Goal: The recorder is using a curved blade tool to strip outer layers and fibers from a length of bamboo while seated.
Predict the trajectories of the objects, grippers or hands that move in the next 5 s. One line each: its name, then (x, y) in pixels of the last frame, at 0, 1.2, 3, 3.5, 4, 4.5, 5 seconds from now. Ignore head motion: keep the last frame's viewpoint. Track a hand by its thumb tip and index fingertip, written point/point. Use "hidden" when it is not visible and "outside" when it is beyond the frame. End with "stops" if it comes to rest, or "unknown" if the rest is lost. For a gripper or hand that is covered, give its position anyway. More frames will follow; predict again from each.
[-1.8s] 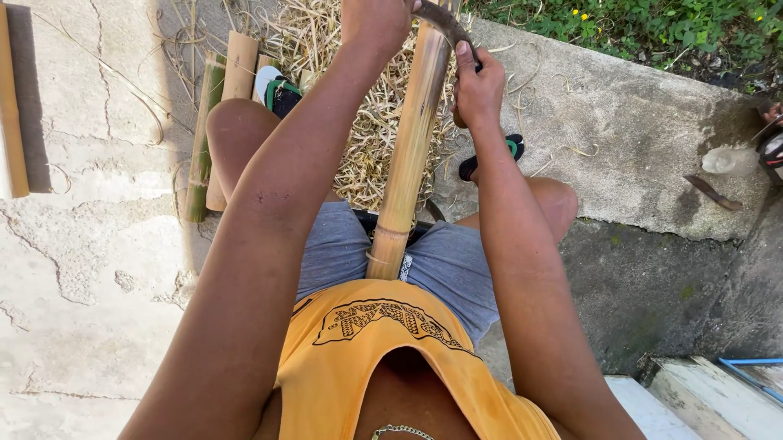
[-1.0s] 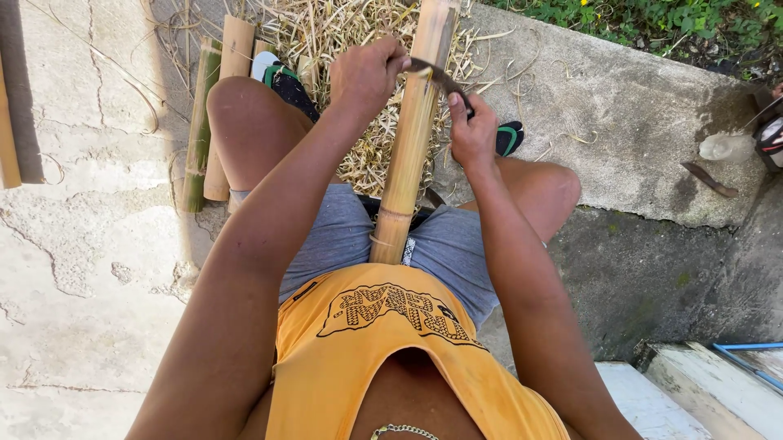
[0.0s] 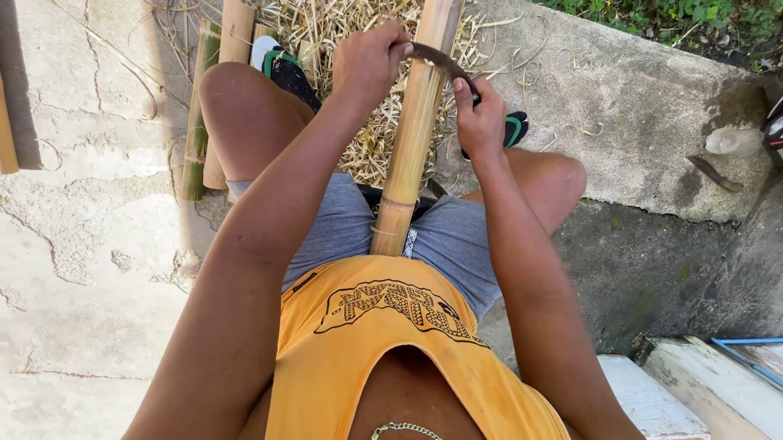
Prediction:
curved sickle blade: (451, 67) (434, 134) outside (461, 12) (451, 77) (510, 107) (459, 93)
left hand: (410, 42)/(404, 42) (387, 119)/(380, 123) unknown
right hand: (456, 80)/(466, 104) (437, 141)/(452, 154) (476, 10)/(465, 38) (468, 23)/(456, 53) (454, 92)/(446, 110) (509, 138)/(487, 153) (470, 113)/(466, 135)

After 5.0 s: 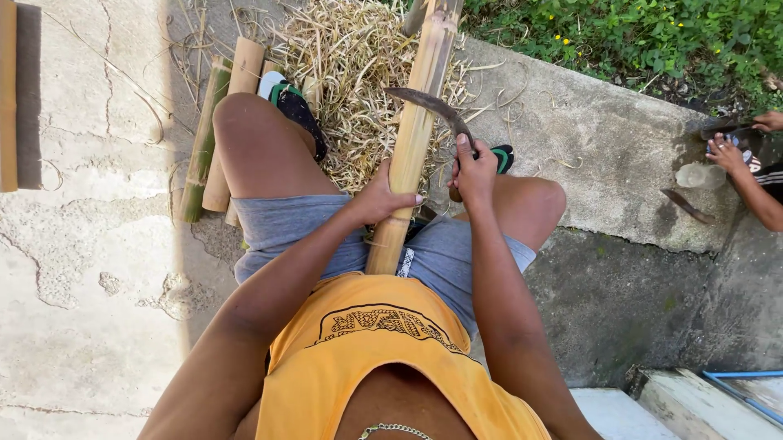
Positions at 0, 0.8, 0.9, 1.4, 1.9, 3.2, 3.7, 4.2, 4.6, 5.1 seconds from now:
curved sickle blade: (453, 117) (455, 34) (456, 35) (451, 62) (437, 137) (425, 161) (450, 48) (453, 45) (443, 78) (424, 157)
left hand: (420, 197)/(397, 155) (410, 9)/(401, 16) (408, 11)/(401, 17) (407, 38)/(408, 40) (385, 123)/(393, 119) (386, 150)/(386, 151) (409, 26)/(409, 23) unknown
right hand: (463, 135)/(458, 156) (461, 44)/(462, 71) (460, 43)/(462, 71) (456, 74)/(466, 101) (443, 150)/(451, 170) (435, 172)/(439, 191) (457, 59)/(449, 84) (458, 63)/(449, 85) (449, 91)/(441, 114) (430, 172)/(426, 184)

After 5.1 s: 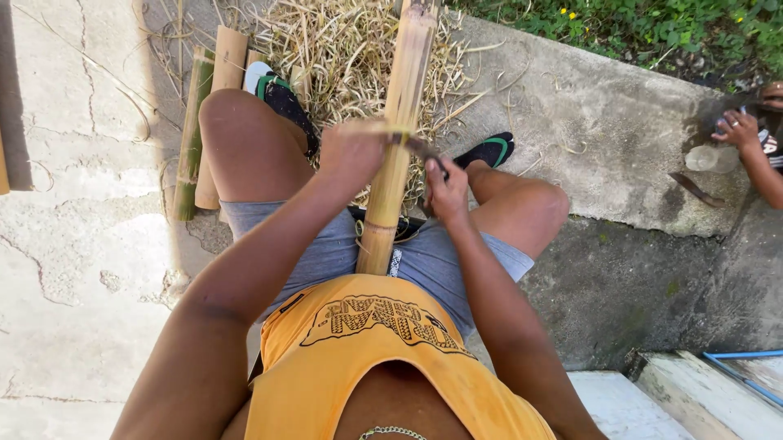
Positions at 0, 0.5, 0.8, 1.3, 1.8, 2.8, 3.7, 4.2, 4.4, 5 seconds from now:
curved sickle blade: (423, 149) (440, 62) (436, 96) (414, 215) (441, 139) (433, 31) (435, 33) outside (434, 25) (432, 24)
left hand: (384, 136)/(381, 138) (392, 43)/(389, 47) (394, 72)/(391, 73) (369, 205)/(370, 208) (376, 102)/(364, 91) outside outside/(402, 2) outside outside outside/(393, 8)
right hand: (430, 164)/(426, 176) (444, 79)/(448, 102) (440, 106)/(449, 126) (424, 213)/(433, 224) (453, 173)/(459, 150) (463, 53)/(458, 36) (466, 49)/(459, 38) (466, 9)/outside (467, 37)/(460, 26) (469, 38)/(462, 30)

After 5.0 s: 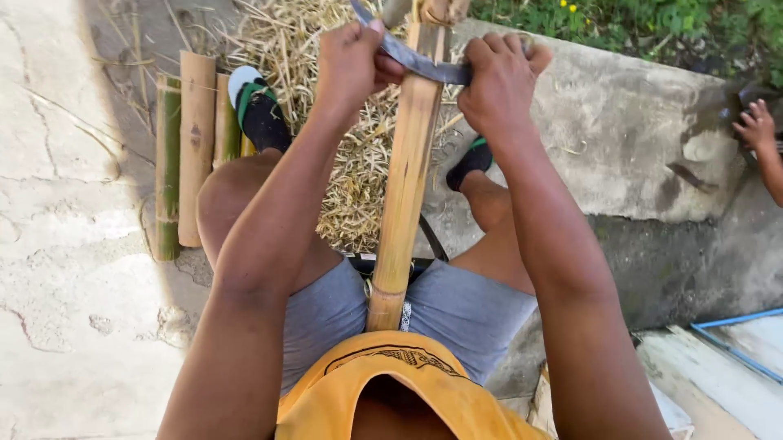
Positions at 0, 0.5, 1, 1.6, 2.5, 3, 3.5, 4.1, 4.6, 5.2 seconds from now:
curved sickle blade: (438, 72) (454, 39) (461, 71) (455, 67) (451, 68) (454, 44) (453, 73) (453, 56) (453, 57) (461, 33)
long shaved bamboo pole: (410, 165) (410, 165) (415, 181) (417, 173) stops
left hand: (378, 35)/(393, 56) (396, 8)/(400, 20) (453, 119)/(406, 77) (407, 26)/(415, 50) (399, 30)/(409, 49) (400, 8)/(412, 28) (407, 25)/(415, 48) (410, 9)/(417, 36) (409, 3)/(412, 33) outside/(417, 21)
right hand: (480, 84)/(473, 77) (487, 55)/(478, 48) (498, 89)/(492, 77) (494, 73)/(487, 66) (501, 63)/(493, 64) (507, 46)/(496, 42) (487, 78)/(481, 69) (486, 62)/(480, 57) (481, 62)/(477, 52) (483, 47)/(484, 42)

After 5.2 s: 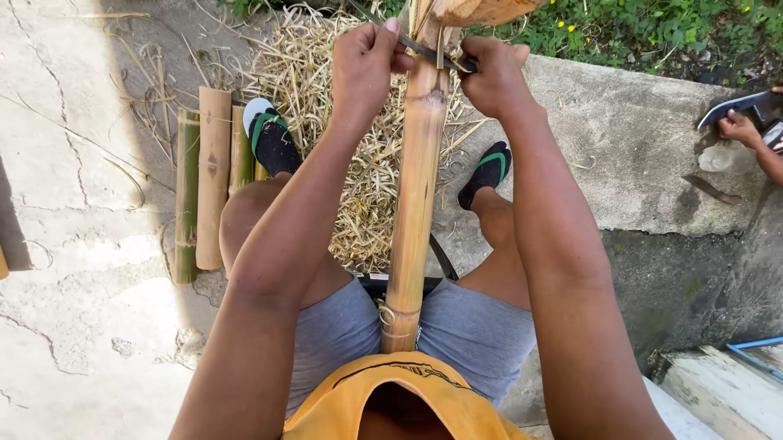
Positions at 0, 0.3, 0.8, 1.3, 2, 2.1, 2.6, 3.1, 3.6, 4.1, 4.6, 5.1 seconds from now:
curved sickle blade: (443, 60) (467, 74) (462, 104) (441, 61) (441, 58) (455, 75) (530, 100) (522, 96) (519, 91) (518, 90) (520, 92) (512, 96)
left hand: (390, 22)/(400, 52) (445, 129)/(400, 84) (425, 83)/(401, 90) (380, 19)/(389, 44) (383, 18)/(389, 44) (385, 20)/(387, 52) (421, 34)/(422, 30) (427, 54)/(451, 45) (444, 37)/(445, 54) (447, 36)/(447, 55) (452, 37)/(441, 63) (452, 46)/(437, 68)
right hand: (468, 71)/(468, 66) (487, 105)/(486, 99) (501, 114)/(494, 107) (487, 59)/(477, 54) (479, 69)/(471, 58) (480, 92)/(479, 74) (548, 124)/(528, 146) (541, 117)/(522, 144) (532, 109)/(519, 140) (532, 107)/(516, 140) (530, 103)/(520, 137) (525, 111)/(515, 147)

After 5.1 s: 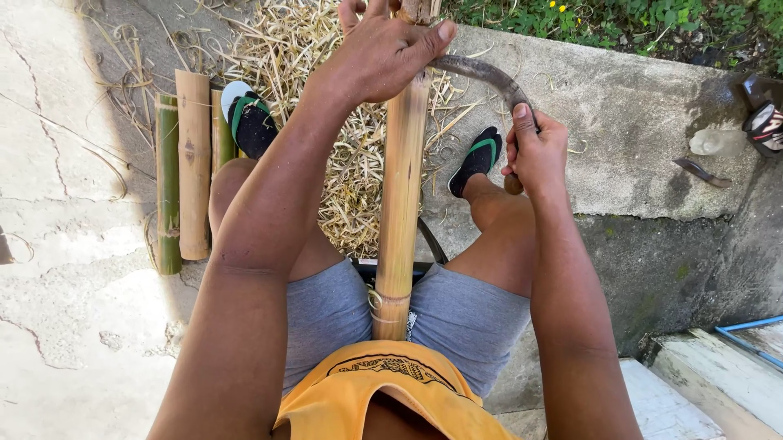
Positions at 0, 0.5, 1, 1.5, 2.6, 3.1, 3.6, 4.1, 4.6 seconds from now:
curved sickle blade: (508, 86) (512, 82) (519, 76) (515, 77) (498, 92) (491, 92) (485, 95) (480, 108) (486, 121)
left hand: (445, 35)/(430, 57) (439, 27)/(436, 53) (439, 37)/(431, 56) (447, 42)/(429, 65) (449, 30)/(436, 48) (450, 34)/(433, 55) (457, 39)/(419, 69) (463, 40)/(424, 72) (440, 2)/(451, 23)
right hand: (521, 101)/(511, 138) (527, 98)/(514, 129) (530, 92)/(524, 120) (522, 92)/(522, 121) (515, 116)/(497, 143) (505, 111)/(487, 135) (494, 119)/(480, 143) (488, 133)/(471, 162) (502, 147)/(480, 172)

